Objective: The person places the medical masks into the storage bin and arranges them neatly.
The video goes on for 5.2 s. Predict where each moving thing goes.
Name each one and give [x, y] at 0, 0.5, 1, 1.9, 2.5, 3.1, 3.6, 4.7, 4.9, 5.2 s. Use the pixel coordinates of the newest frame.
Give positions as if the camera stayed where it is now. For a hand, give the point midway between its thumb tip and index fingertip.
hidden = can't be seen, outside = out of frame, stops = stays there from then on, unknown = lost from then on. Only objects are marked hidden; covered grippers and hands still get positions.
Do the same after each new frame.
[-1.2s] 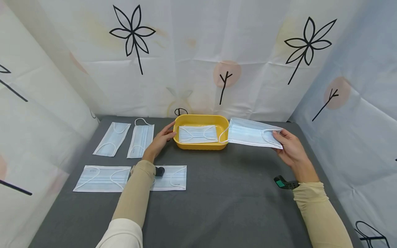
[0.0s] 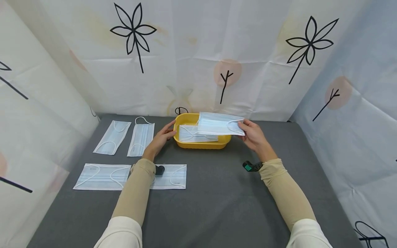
light blue medical mask: [221, 125] [209, 125] [200, 127] [197, 129] [197, 132] stops
right hand: [237, 120] [225, 118] [214, 119] [209, 120] [206, 118] [200, 124] [210, 126] [225, 131] [226, 131] [228, 132]

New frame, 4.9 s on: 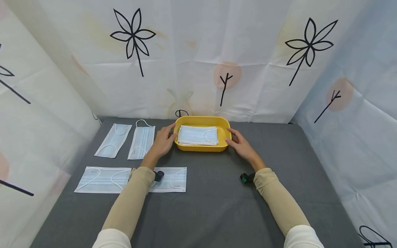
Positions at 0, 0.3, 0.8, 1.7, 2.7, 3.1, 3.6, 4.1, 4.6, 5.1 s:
light blue medical mask: [141, 143] [141, 143] [141, 143] [141, 143] [141, 143] [144, 141] [142, 139] [141, 136] [146, 131] [154, 126]

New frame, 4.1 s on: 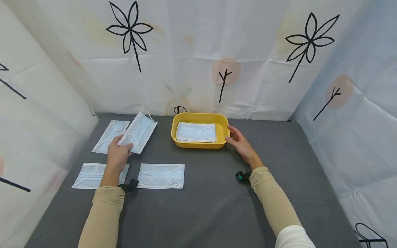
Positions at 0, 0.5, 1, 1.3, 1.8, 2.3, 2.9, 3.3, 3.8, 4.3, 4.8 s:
light blue medical mask: [138, 133] [143, 128] [151, 123] [157, 119] [170, 114] [181, 115] [191, 118] [195, 121] [198, 126] stops
left hand: [125, 140] [129, 134] [134, 126] [140, 123] [152, 116] [162, 113] [172, 114] [177, 116] [182, 118] stops

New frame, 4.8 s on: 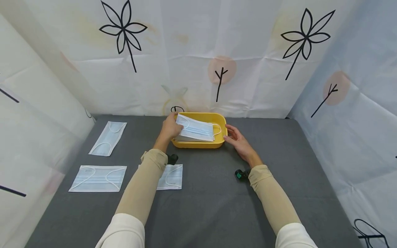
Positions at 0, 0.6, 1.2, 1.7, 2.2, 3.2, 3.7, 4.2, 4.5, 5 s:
light blue medical mask: [170, 177] [170, 177] [170, 177] [170, 177] [170, 177] [170, 177] [170, 177] [170, 177] [170, 177] [145, 179]
left hand: [178, 119] [176, 115] [179, 117] [176, 122] [173, 127] [161, 142] [156, 151] [149, 155] [147, 159] [147, 170]

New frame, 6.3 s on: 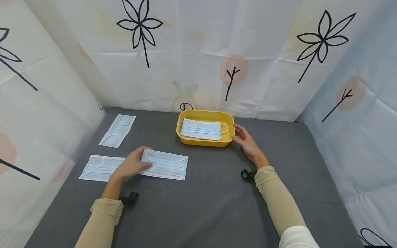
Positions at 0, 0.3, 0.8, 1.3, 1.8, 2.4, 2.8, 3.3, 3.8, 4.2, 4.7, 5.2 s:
light blue medical mask: [164, 165] [163, 164] [165, 156] [169, 144] [176, 132] [187, 125] [194, 122] [198, 123] [203, 125] stops
left hand: [150, 158] [149, 157] [150, 150] [153, 140] [159, 130] [171, 122] [177, 118] [182, 116] [189, 118] [190, 119] [188, 115] [192, 112]

